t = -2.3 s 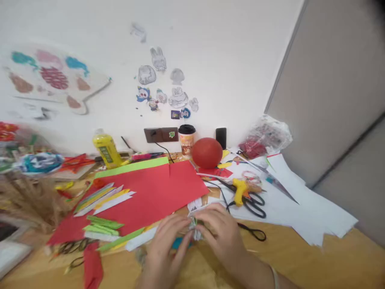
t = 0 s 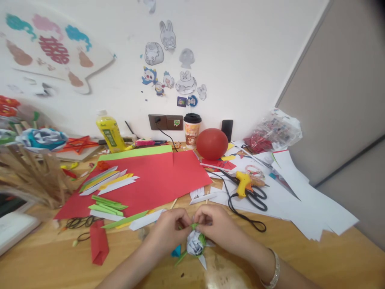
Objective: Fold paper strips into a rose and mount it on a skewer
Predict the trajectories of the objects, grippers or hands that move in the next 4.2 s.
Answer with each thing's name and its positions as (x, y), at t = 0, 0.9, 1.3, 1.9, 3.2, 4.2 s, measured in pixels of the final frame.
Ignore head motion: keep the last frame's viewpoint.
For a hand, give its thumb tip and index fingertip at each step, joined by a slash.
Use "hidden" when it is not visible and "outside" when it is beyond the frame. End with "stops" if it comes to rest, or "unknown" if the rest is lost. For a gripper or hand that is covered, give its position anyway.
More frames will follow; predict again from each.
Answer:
green and white paper rose: (196, 242) (191, 236) (188, 236) (187, 232) (197, 232) (196, 240)
left hand: (189, 228)/(189, 231) (191, 211)/(188, 222) (188, 210)/(185, 219) (185, 208)/(183, 219) (198, 221)/(200, 218) (200, 223)/(188, 223)
right hand: (200, 228)/(196, 228) (191, 225)/(188, 230) (190, 232)/(182, 232) (187, 243)/(181, 228) (206, 216)/(194, 206) (196, 225)/(197, 221)

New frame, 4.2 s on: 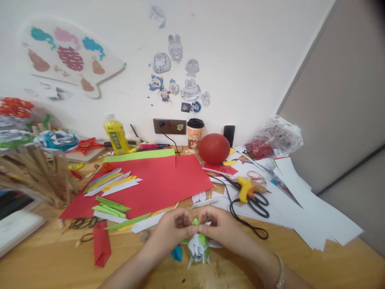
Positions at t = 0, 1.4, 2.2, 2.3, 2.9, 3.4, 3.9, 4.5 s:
left hand: (201, 227)/(190, 227) (200, 219)/(193, 222) (196, 224)/(192, 228) (194, 224)/(192, 230) (192, 232)/(195, 236) (200, 220)/(195, 228) (195, 215)/(191, 223) (193, 214)/(188, 223)
right hand: (197, 229)/(199, 225) (199, 226)/(199, 221) (198, 226)/(201, 223) (199, 225)/(202, 224) (201, 230)/(200, 230) (196, 227)/(190, 229) (194, 233)/(186, 226) (192, 239)/(188, 241)

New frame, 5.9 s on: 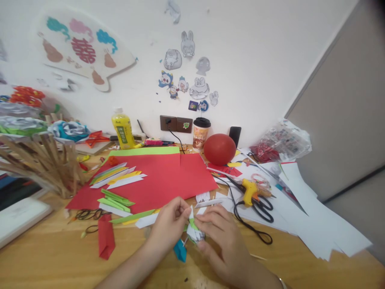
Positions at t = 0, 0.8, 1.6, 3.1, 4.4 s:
green and white paper rose: (195, 230) (209, 224) (198, 228) (200, 250) (205, 245)
left hand: (192, 207)/(189, 216) (202, 226)/(201, 209) (197, 215)/(199, 208) (203, 232)/(199, 227) (202, 218)/(197, 218)
right hand: (200, 241)/(191, 226) (220, 213)/(212, 216) (204, 219)/(199, 212) (198, 228)/(205, 226) (204, 225)/(197, 225)

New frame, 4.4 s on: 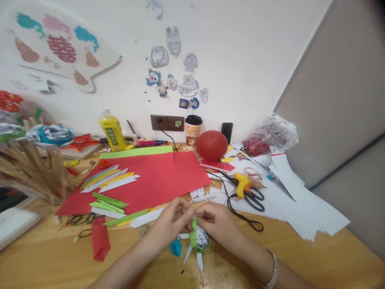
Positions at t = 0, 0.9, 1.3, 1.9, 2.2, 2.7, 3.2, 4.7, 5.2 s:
green and white paper rose: (199, 238) (192, 233) (188, 232) (189, 229) (188, 231) (186, 226) (182, 212) (196, 224) (193, 238)
left hand: (196, 213)/(191, 214) (192, 208)/(188, 214) (187, 207)/(186, 214) (187, 207)/(187, 214) (186, 207)/(187, 214) (182, 205)/(183, 211) (174, 195)/(175, 201) (193, 212)/(194, 207) (198, 223)/(191, 221)
right hand: (198, 219)/(191, 220) (196, 224)/(187, 223) (191, 229)/(184, 229) (192, 226)/(184, 220) (193, 226)/(185, 225) (194, 223)/(182, 217) (196, 207)/(194, 207) (202, 212)/(201, 209) (192, 221)/(197, 217)

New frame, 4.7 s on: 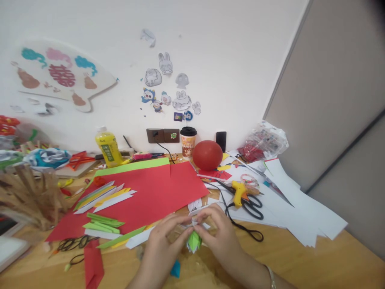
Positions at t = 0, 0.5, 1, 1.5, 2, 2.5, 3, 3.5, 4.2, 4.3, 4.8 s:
green and white paper rose: (194, 239) (191, 254) (191, 255) (192, 258) (190, 254) (191, 256) (188, 247) (184, 240) stops
left hand: (191, 226)/(192, 221) (197, 238)/(189, 236) (192, 237)/(186, 243) (188, 243)/(187, 249) (190, 228)/(186, 231) (193, 232)/(187, 232) (189, 223)/(182, 227) (183, 216)/(179, 223) stops
right hand: (200, 225)/(198, 222) (190, 236)/(195, 232) (194, 239)/(192, 236) (194, 238)/(190, 242) (190, 236)/(189, 235) (189, 238)/(186, 245) (189, 236)/(182, 239) (186, 252)/(179, 234) (188, 251)/(181, 233) (189, 249)/(181, 234) (185, 249)/(179, 232)

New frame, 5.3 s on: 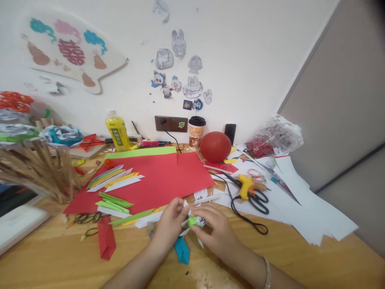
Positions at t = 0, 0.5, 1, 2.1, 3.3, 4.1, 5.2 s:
green and white paper rose: (195, 221) (195, 209) (196, 211) (197, 219) (201, 240) (201, 237) (198, 240)
left hand: (193, 203)/(186, 210) (186, 197)/(184, 203) (191, 205)/(188, 195) (192, 218)/(196, 218) (204, 221)/(201, 222) (198, 217)/(198, 226) (194, 225)/(195, 231)
right hand: (194, 225)/(188, 215) (197, 221)/(197, 200) (207, 216)/(201, 193) (203, 219)/(197, 215) (200, 224)/(202, 217) (202, 218)/(204, 216) (197, 221)/(199, 228)

